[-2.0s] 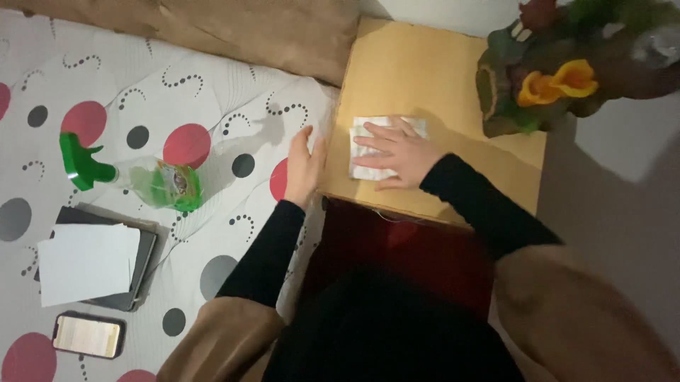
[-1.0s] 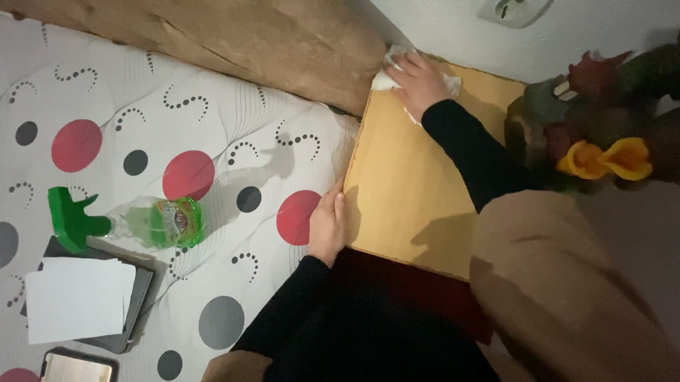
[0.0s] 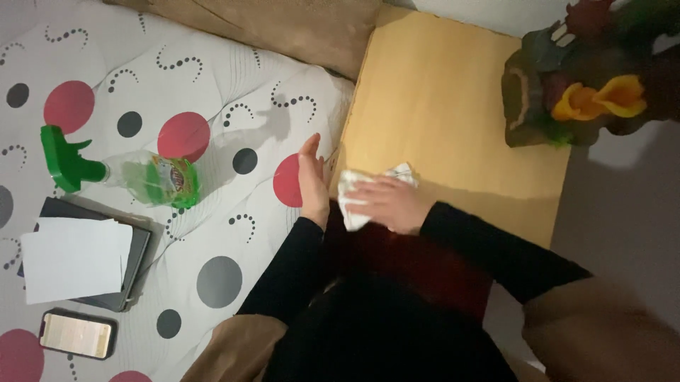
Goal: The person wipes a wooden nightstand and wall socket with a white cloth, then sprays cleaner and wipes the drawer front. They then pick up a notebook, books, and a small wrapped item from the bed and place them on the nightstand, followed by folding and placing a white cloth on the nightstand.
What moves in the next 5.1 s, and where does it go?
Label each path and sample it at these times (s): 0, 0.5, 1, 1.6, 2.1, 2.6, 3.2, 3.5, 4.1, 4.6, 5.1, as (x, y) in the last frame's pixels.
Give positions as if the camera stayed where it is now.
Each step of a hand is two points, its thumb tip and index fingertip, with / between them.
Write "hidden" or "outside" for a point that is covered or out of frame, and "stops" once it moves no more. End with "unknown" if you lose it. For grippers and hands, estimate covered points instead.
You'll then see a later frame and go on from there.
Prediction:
white cloth: (370, 194) (404, 62) (436, 41) (396, 68) (473, 98) (518, 186) (377, 179) (530, 210) (457, 83) (533, 198) (540, 206)
rock fountain ornament with yellow flowers: (595, 76) (595, 76) (595, 76) (595, 76) (595, 76) (595, 76) (595, 76) (595, 76) (595, 76) (603, 78) (579, 81)
left hand: (298, 155)/(314, 135) (343, 152)/(337, 134) (344, 153)/(337, 138) (338, 152)/(336, 138) (338, 153)/(334, 140) (334, 149)/(337, 142) (317, 158)/(325, 144) (316, 157)/(326, 143) (390, 145)/(389, 129) (543, 91)/(513, 96) (530, 88)/(503, 95)
right hand: (364, 218)/(342, 208) (387, 68)/(382, 49) (422, 42)/(424, 17) (378, 74)/(383, 50) (456, 105)/(468, 79) (491, 184)/(519, 167) (365, 199)/(356, 172) (503, 210)/(516, 189) (436, 90)/(445, 66) (517, 213)/(512, 192) (520, 219)/(524, 195)

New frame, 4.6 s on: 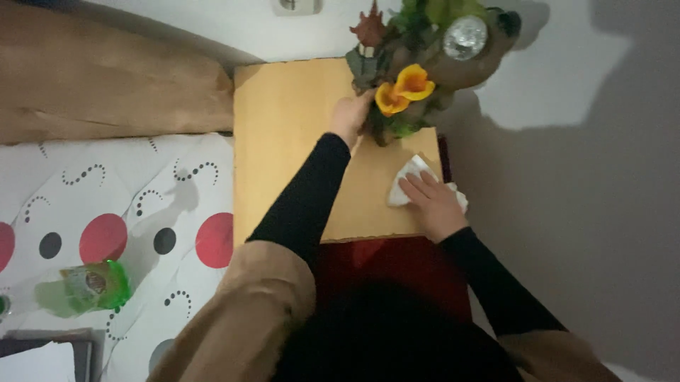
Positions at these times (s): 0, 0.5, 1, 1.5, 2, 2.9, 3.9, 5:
white cloth: (419, 183) (426, 187) (421, 100) (348, 76) (368, 87) (395, 115) (503, 83) (473, 84)
rock fountain ornament with yellow flowers: (423, 66) (408, 74) (301, 107) (251, 153) (263, 157) (295, 142) (400, 74) (406, 51)
left hand: (380, 93)/(369, 103) (370, 94)/(359, 105) (286, 128)/(283, 144) (241, 169)/(242, 185) (242, 179)/(240, 185) (266, 169)/(262, 173) (369, 122)/(347, 133) (393, 105)/(370, 114)
right hand: (413, 200)/(399, 184) (415, 205)/(408, 184) (406, 111)/(405, 89) (324, 73)/(336, 54) (358, 96)/(350, 87) (387, 139)/(373, 129) (512, 93)/(510, 57) (458, 99)/(463, 74)

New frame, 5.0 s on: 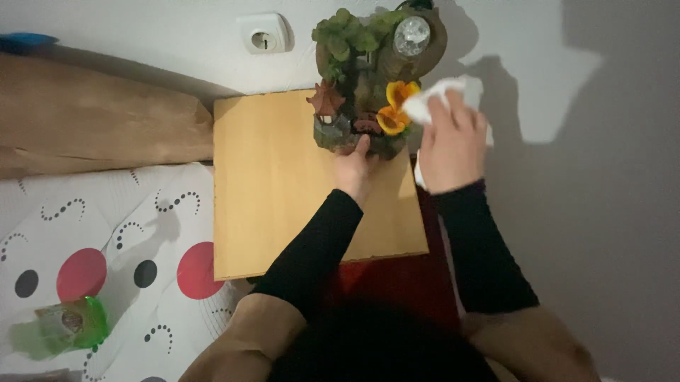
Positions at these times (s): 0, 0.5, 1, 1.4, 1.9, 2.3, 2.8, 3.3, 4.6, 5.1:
white cloth: (441, 108) (373, 151) (380, 153) (391, 187) (404, 163) (331, 203) (274, 45) (267, 47) (275, 85) (266, 67)
left hand: (369, 129)/(349, 138) (314, 164)/(314, 166) (296, 178)/(294, 176) (298, 164)/(297, 158) (317, 109)/(315, 105) (232, 186)/(220, 170) (234, 191)/(212, 173) stops
right hand: (428, 122)/(431, 100) (369, 166)/(362, 147) (376, 170)/(371, 146) (393, 191)/(387, 172) (406, 153)/(415, 135) (326, 219)/(320, 201) (278, 44)/(286, 13) (275, 60)/(272, 29) (283, 83)/(289, 58) (273, 76)/(270, 48)

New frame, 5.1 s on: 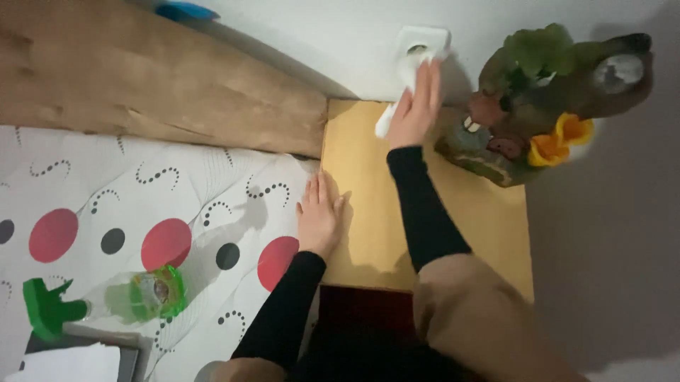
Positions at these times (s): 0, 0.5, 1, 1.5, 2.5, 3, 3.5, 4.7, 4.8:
white cloth: (411, 81) (410, 91) (416, 97) (424, 75) (397, 63) (413, 66) (369, 139) (430, 176) (435, 172)
green spray bottle: (109, 301) (109, 301) (109, 301) (109, 301) (109, 301) (109, 301) (109, 301) (351, 236) (357, 226)
left hand: (344, 194)/(321, 174) (341, 197)/(321, 174) (341, 198)/(322, 175) (344, 197)/(321, 175) (340, 197)/(321, 175) (343, 199)/(324, 175) (186, 292)/(146, 292) (420, 216)/(402, 191) (423, 204)/(405, 187)
right hand: (414, 91)/(424, 63) (399, 118)/(407, 79) (400, 108)/(417, 82) (440, 59)/(449, 46) (400, 48)/(408, 39) (419, 54)/(422, 38) (350, 150)/(347, 140) (437, 148)/(426, 131) (440, 145)/(428, 127)

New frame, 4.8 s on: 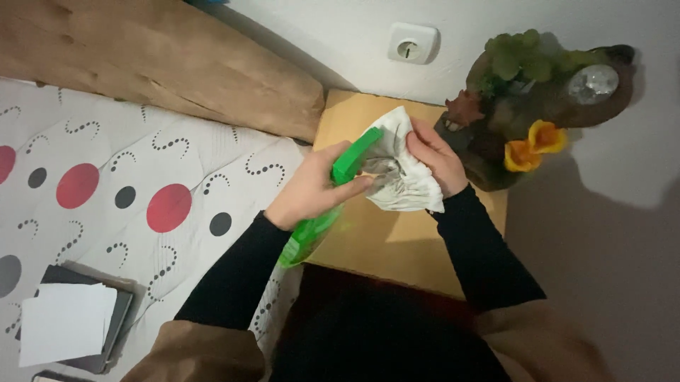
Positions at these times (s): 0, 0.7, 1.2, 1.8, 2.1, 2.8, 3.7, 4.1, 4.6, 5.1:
white cloth: (403, 162) (377, 145) (393, 109) (415, 48) (427, 50) (404, 62) (405, 73) (412, 70) (401, 84) (366, 78)
green spray bottle: (324, 204) (264, 164) (234, 131) stops
left hand: (371, 185)/(360, 169) (276, 141)/(275, 120) (235, 95)/(204, 73) (281, 169)/(269, 150) (345, 144)/(344, 121) (344, 137)/(346, 117) stops
right hand: (409, 136)/(401, 118) (388, 122)/(388, 109) (390, 112)/(382, 93) (406, 58)/(406, 29) (432, 48)/(434, 30) (398, 66)/(389, 49) (417, 67)/(422, 48) (425, 62)/(439, 48) (418, 70)/(426, 67) (378, 60)/(387, 54)

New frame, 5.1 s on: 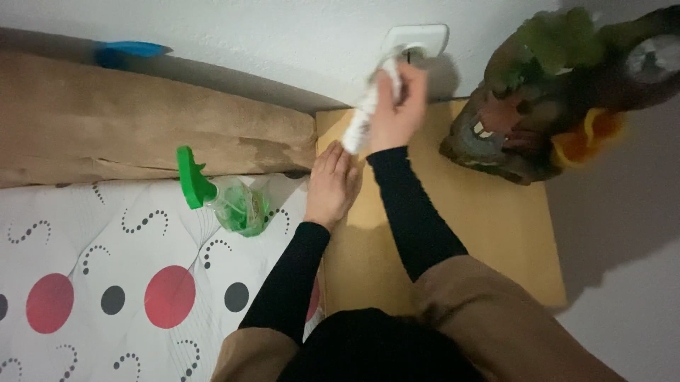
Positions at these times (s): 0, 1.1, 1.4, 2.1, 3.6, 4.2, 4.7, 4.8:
white cloth: (372, 102) (351, 209) (391, 146) (333, 179) (569, 301) outside (544, 341) (526, 313)
green spray bottle: (225, 198) (225, 198) (225, 198) (225, 198) outside (394, 374) (365, 341) (369, 348)
left hand: (356, 169)/(348, 149) (297, 242)/(292, 227) (330, 257)/(315, 243) (306, 265)/(294, 249) outside outside (377, 356)/(362, 336) (385, 368)/(360, 339)
right hand: (381, 78)/(392, 68) (331, 236)/(319, 224) (400, 160)/(384, 155) (337, 186)/(317, 181) (577, 304)/(578, 291) outside (546, 345)/(558, 334) (516, 316)/(525, 310)

